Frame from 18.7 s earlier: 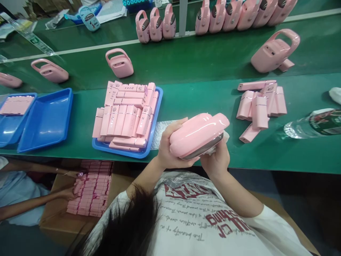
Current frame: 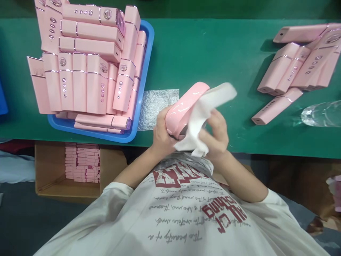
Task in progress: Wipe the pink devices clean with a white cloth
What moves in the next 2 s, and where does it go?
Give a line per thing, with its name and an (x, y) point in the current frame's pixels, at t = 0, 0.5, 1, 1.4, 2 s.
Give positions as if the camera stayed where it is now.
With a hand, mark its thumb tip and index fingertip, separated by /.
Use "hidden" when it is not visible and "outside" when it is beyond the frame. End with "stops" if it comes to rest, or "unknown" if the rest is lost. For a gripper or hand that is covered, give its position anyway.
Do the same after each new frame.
pink speaker with handle: (185, 111) (192, 114) (193, 113) (191, 114) (180, 124)
white cloth: (204, 117) (232, 109) (232, 111) (230, 112) (212, 110)
right hand: (198, 131)/(197, 128) (221, 110)/(217, 106) (220, 111)/(216, 105) (219, 112)/(215, 104) (217, 110)/(209, 109)

